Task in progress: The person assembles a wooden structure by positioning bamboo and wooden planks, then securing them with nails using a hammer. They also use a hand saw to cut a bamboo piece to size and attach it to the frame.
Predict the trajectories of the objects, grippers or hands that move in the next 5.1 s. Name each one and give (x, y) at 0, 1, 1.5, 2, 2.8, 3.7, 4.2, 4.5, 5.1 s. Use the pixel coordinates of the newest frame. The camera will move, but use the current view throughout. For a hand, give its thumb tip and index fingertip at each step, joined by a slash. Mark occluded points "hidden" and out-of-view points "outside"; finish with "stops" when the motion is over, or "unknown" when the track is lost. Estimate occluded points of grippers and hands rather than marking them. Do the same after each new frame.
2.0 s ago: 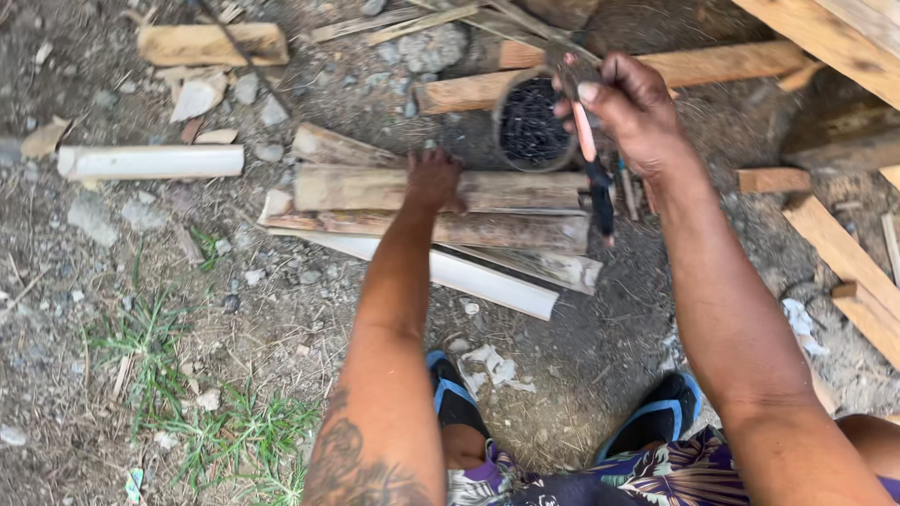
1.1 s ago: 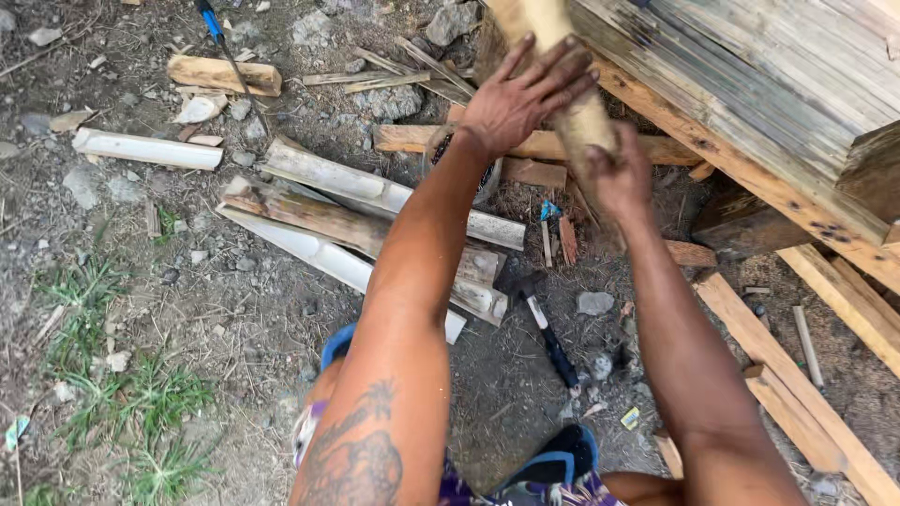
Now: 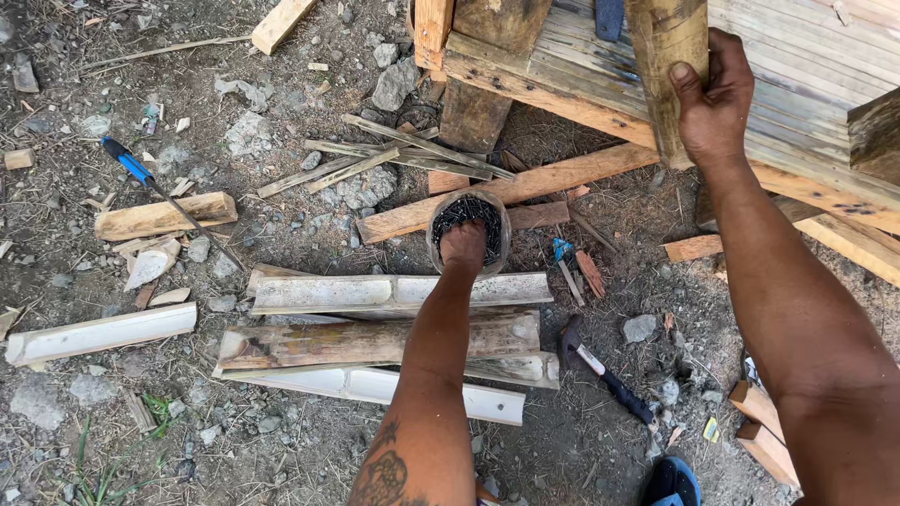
claw hammer with black grip: (596, 367) (596, 367) (596, 367) (596, 367) (680, 260) (707, 233) (705, 207) (687, 250) (680, 204)
tan split bamboo slat: (667, 67) (661, 84) (693, 65) (681, 61) hidden hidden hidden hidden (681, 121)
left hand: (474, 238)/(474, 222) (579, 157)/(613, 135) (690, 146)/(709, 144) (693, 137)/(708, 142) (702, 136)/(701, 140) (696, 139)/(691, 136) (682, 129)/(741, 114) unknown
right hand: (671, 65)/(688, 40) (662, 56)/(680, 64) (690, 43)/(710, 44) (641, 278)/(648, 281) (732, 283)/(730, 261) (773, 236)/(791, 227) (758, 236)/(775, 227) (747, 239)/(763, 227) (735, 231)/(753, 216)

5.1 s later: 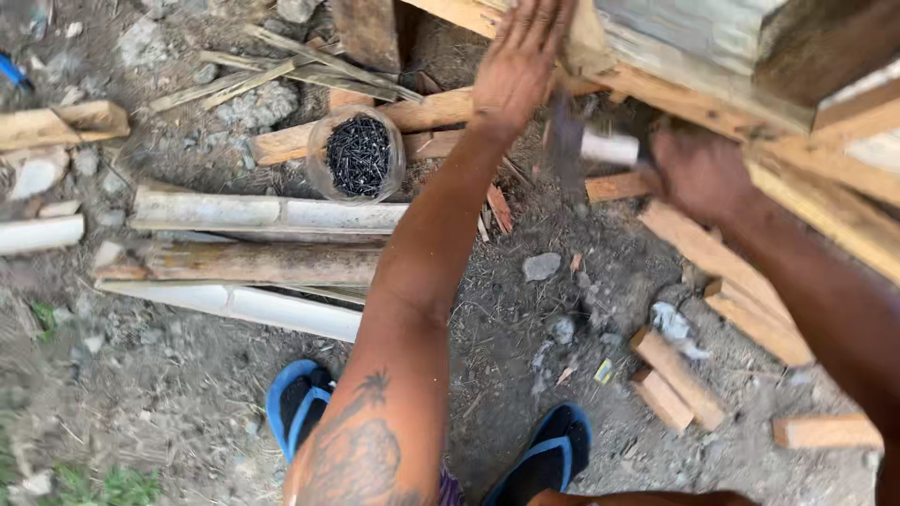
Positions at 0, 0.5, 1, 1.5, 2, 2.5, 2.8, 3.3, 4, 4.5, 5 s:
claw hammer with black grip: (606, 148) (636, 117) (629, 234) (581, 181) (518, 198) (483, 169) (490, 120) outside outside outside outside
tan split bamboo slat: (588, 35) (587, 30) (601, 35) outside stops
left hand: (546, 67)/(564, 8) (531, 48)/outside (519, 59)/(573, 2) (498, 62)/(552, 10) (386, 146)/(381, 142) (393, 159)/(392, 156) (385, 150)/(385, 143) outside outside outside outside
right hand: (640, 177)/(663, 161) (666, 174)/(692, 173) (657, 188)/(678, 178) (612, 199)/(636, 187) (529, 225)/(548, 226) (490, 195)/(509, 214) (500, 151)/(510, 177) outside outside outside outside

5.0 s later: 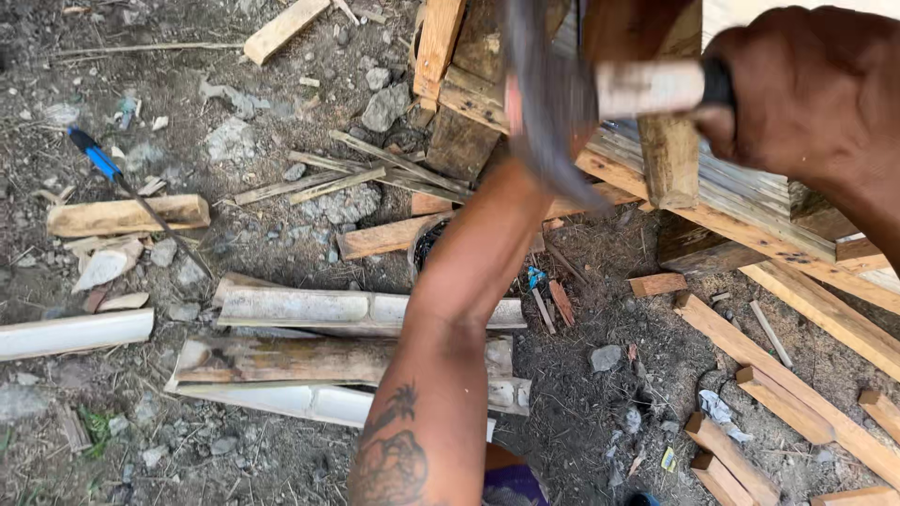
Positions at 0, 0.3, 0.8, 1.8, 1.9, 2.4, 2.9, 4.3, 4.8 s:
claw hammer with black grip: (633, 89) hidden hidden hidden (649, 115) (490, 383) (506, 407) (509, 398) (509, 398)
split bamboo slat with pale inner face: (368, 309) (368, 309) (368, 309) (368, 309) (368, 309) (380, 319) (471, 289) (711, 178) hidden
left hand: (657, 4)/outside (681, 7)/(673, 0) (665, 23)/(666, 10) (608, 59)/(608, 51) (562, 99)/(561, 82) (364, 324)/(368, 308) (399, 299)/(403, 285) (442, 257)/(444, 243) (438, 265)/(438, 259)
right hand: (698, 80)/(724, 50) (701, 68)/(729, 50) (700, 64)/(727, 40) (687, 64)/(697, 42) (660, 144)/(666, 131) (514, 393)/(515, 375) (513, 374)/(518, 369) (749, 140)/(741, 145) unknown

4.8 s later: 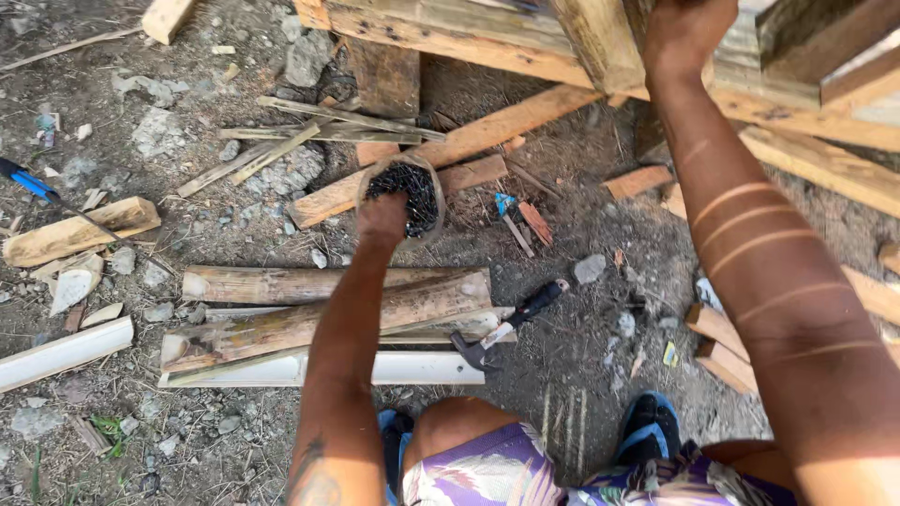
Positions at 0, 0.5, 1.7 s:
claw hammer with black grip: (503, 329) (503, 329) (527, 304)
left hand: (393, 210)/(394, 205) (507, 146)/(544, 136) unknown

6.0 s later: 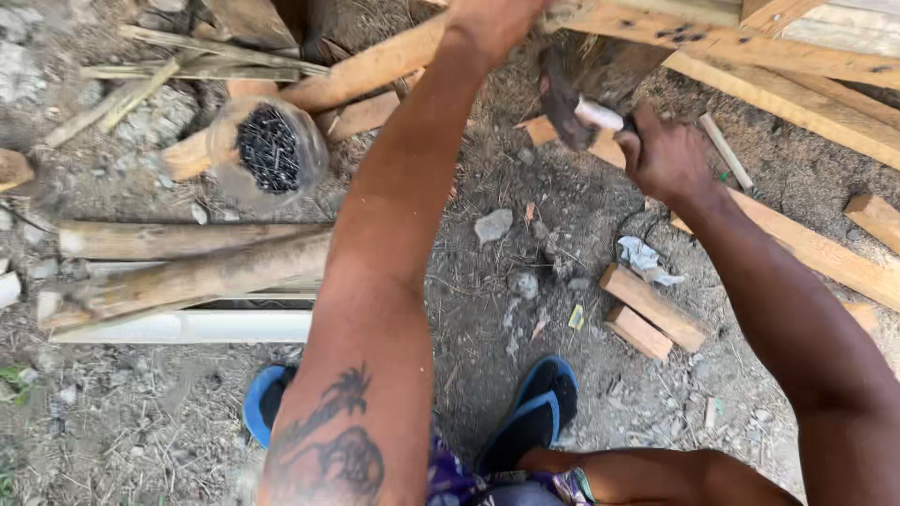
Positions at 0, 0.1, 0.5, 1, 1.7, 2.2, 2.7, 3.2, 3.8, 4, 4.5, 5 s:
claw hammer with black grip: (595, 115) (583, 124) (437, 94) (358, 172) outside outside outside outside outside outside (322, 131) hidden
right hand: (620, 125)/(640, 118) (604, 137)/(624, 130) (454, 143)/(475, 145) (377, 206)/(402, 217) outside outside outside outside outside outside outside outside

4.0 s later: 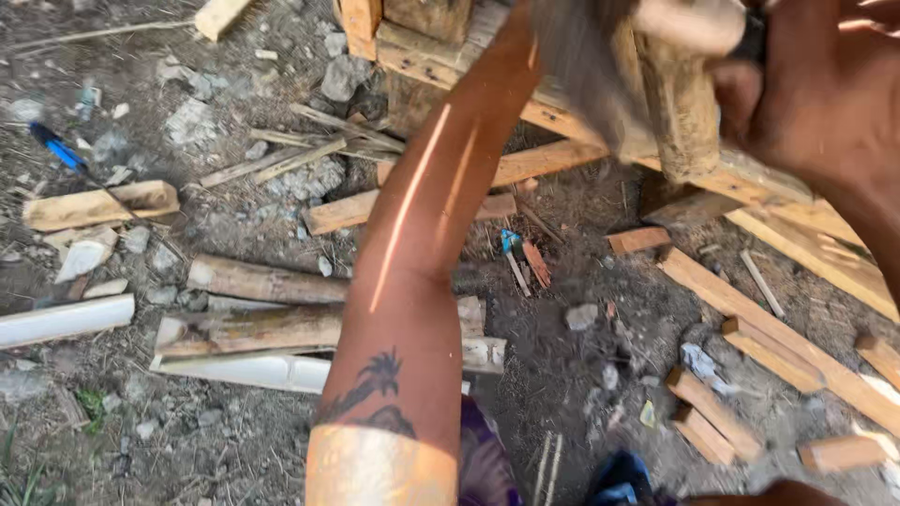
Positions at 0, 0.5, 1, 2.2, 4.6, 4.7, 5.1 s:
claw hammer with black grip: (672, 24) (590, 239) hidden (578, 169) (514, 366) stops
brown weathered bamboo slat: (309, 329) (309, 329) (309, 329) (309, 329) hidden (762, 179) (721, 153)
left hand: (590, 33)/(600, 22) (584, 40)/(597, 25) (585, 49)/(601, 29) (444, 172)/(467, 150) (484, 196)/(477, 190) (445, 212)/(438, 209) (405, 262)/(400, 255)
right hand: (705, 100)/(745, 70) (683, 92)/(714, 69) (712, 72)/(738, 53) (601, 205)/(611, 197) unknown

